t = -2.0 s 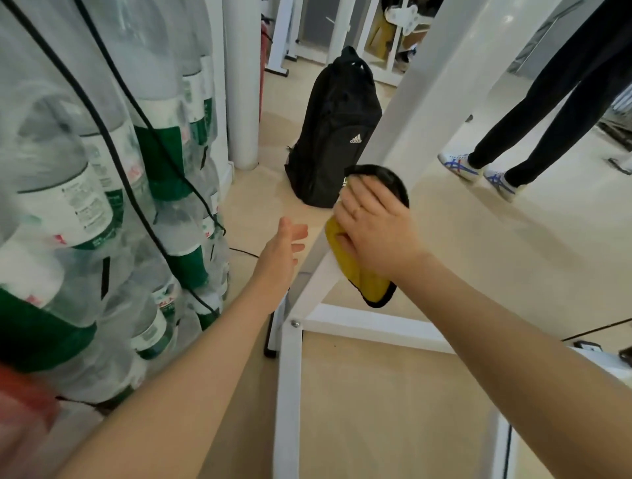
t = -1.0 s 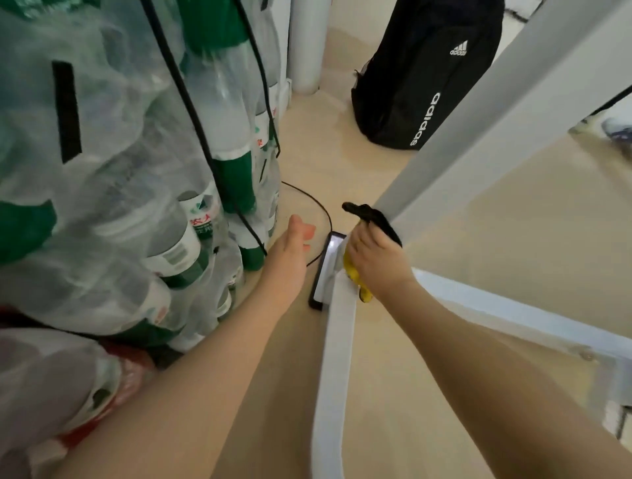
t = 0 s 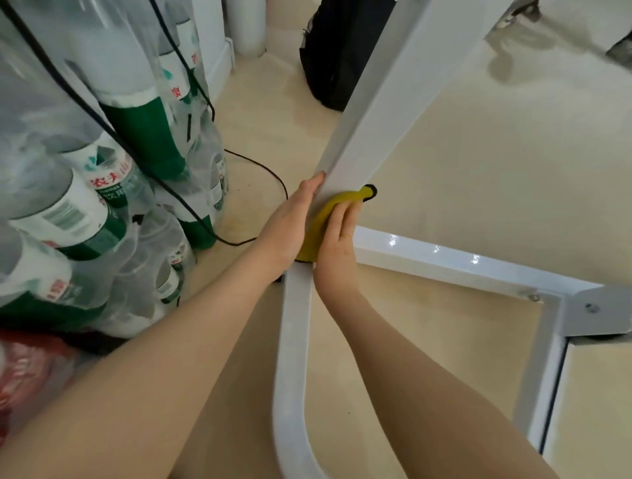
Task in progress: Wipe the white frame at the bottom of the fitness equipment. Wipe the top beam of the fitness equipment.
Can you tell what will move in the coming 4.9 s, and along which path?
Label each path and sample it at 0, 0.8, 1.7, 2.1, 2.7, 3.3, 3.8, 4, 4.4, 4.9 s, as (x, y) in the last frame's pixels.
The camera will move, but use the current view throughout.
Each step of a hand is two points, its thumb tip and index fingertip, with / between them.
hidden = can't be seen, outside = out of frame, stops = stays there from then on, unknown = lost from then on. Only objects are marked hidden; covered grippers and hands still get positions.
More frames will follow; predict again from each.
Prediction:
yellow cloth with black trim: (328, 215) (275, 332) hidden hidden hidden hidden hidden hidden hidden hidden
left hand: (307, 173)/(325, 167) (266, 320)/(270, 312) unknown
right hand: (318, 230)/(336, 186) (294, 345)/(266, 290) unknown

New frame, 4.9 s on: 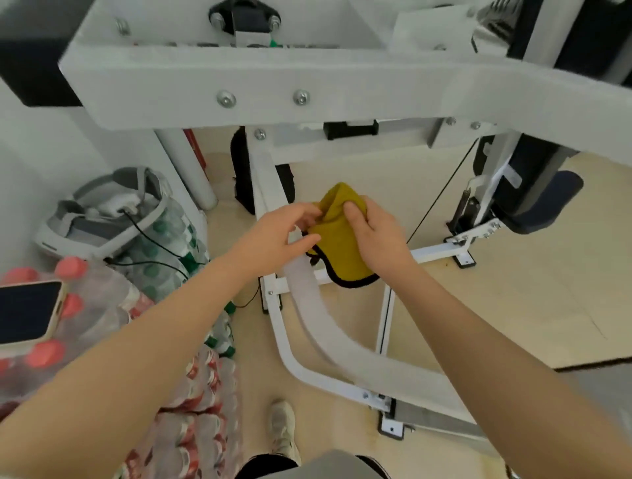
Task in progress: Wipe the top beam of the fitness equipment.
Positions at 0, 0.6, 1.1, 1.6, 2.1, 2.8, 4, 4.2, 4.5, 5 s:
yellow cloth with black trim: (342, 235) (237, 12) (206, 51) (174, 63) (210, 59) (310, 61) (153, 77) (208, 80) (177, 68) (195, 75)
left hand: (318, 233)/(324, 211) (175, 90)/(158, 56) (121, 79)/(114, 57) (82, 83)/(78, 50) (109, 93)/(105, 50) (180, 85)/(173, 60) (118, 120)/(82, 61) (118, 104)/(95, 67) (122, 96)/(101, 59) (127, 90)/(100, 58)
right hand: (345, 199)/(338, 211) (199, 21)/(230, 12) (181, 66)/(181, 51) (132, 34)/(144, 43) (181, 77)/(198, 51) (281, 69)/(294, 49) (124, 103)/(87, 31) (168, 86)/(167, 45) (122, 79)/(127, 41) (161, 78)/(164, 45)

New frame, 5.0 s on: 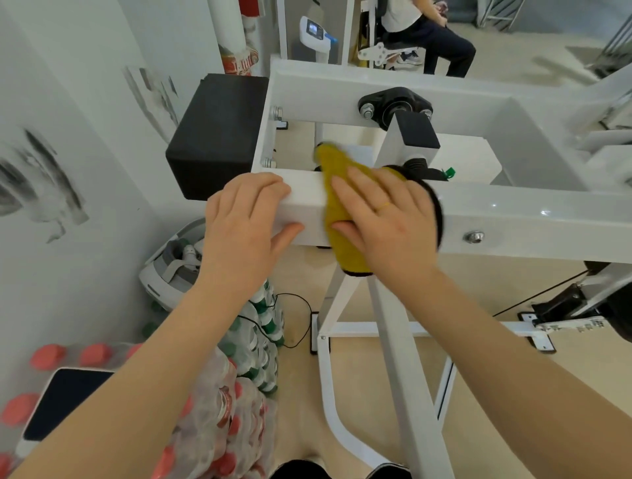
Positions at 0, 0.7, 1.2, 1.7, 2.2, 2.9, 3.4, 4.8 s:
yellow cloth with black trim: (367, 207) (469, 215) (583, 211) outside outside (619, 207) outside (553, 225)
left hand: (297, 218)/(280, 186) (405, 226)/(401, 194) (476, 229)/(470, 197) (545, 234)/(546, 197) (555, 227)/(556, 206) (554, 227)/(549, 205) (554, 226)/(544, 205) (443, 218)/(420, 185)
right hand: (332, 206)/(341, 171) (445, 205)/(454, 175) (554, 214)/(562, 183) outside (617, 226)/(624, 192) (598, 220)/(587, 183) (594, 240)/outside (524, 181)/(516, 191)

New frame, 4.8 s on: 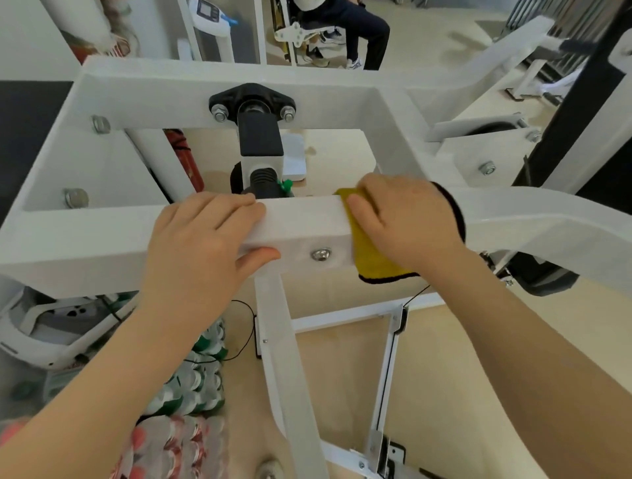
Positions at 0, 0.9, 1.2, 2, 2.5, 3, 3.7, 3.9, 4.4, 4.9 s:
yellow cloth with black trim: (395, 232) (195, 257) (149, 259) (336, 211) (570, 216) (590, 240) outside outside outside (623, 258)
left hand: (275, 243)/(252, 205) (110, 259)/(67, 223) (100, 258)/(57, 230) (234, 276)/(214, 226) (460, 244)/(466, 216) (487, 223)/(494, 201) (540, 238)/(583, 205) (552, 231)/(579, 210) (543, 233)/(575, 211) (552, 233)/(579, 204)
right hand: (354, 192)/(366, 197) (110, 200)/(143, 189) (42, 198)/(81, 214) (318, 228)/(330, 190) (556, 222)/(581, 194) (571, 229)/(594, 205) outside (629, 243)/outside outside outside

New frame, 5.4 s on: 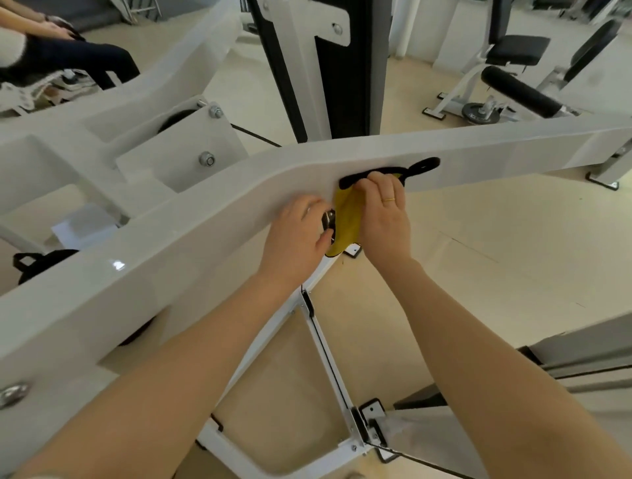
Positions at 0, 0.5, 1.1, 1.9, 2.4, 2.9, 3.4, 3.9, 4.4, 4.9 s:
yellow cloth with black trim: (357, 205) (362, 210) (313, 301) (319, 186) (337, 186) (395, 168) (411, 174) (451, 162) (334, 158) (328, 156)
left hand: (327, 224)/(328, 203) (348, 231)/(351, 235) (320, 280)/(315, 258) (277, 192)/(274, 152) (280, 193)/(282, 144) (331, 180)/(336, 144) (319, 184)/(335, 149) (313, 186)/(331, 147) (267, 201)/(267, 167) (255, 201)/(256, 167)
right hand: (365, 203)/(359, 184) (375, 207)/(371, 180) (311, 289)/(311, 269) (285, 195)/(292, 189) (310, 190)/(350, 174) (374, 171)/(393, 160) (393, 180)/(435, 164) (439, 164)/(479, 155) (305, 174)/(297, 144) (300, 176)/(304, 139)

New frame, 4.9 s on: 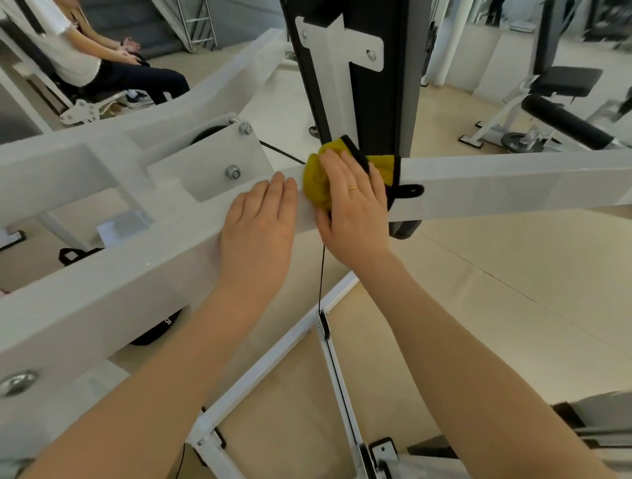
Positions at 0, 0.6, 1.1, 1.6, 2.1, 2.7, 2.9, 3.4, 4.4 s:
yellow cloth with black trim: (351, 176) (331, 279) (372, 231) (343, 235) (350, 232) (406, 227) (411, 226) (429, 225) (465, 206)
left hand: (273, 216)/(278, 182) (274, 219)/(279, 184) (272, 217)/(277, 182) (272, 216)/(279, 180) (299, 223)/(312, 174) (355, 226)/(381, 199) (360, 224)/(383, 196) (355, 224)/(383, 195) (313, 235)/(335, 191)
right hand: (321, 194)/(328, 158) (347, 267)/(339, 268) (379, 226)/(367, 217) (359, 228)/(347, 226) (358, 229)/(351, 217) (411, 221)/(404, 209) (417, 222)/(410, 214) (441, 224)/(447, 212) (433, 221)/(440, 198)

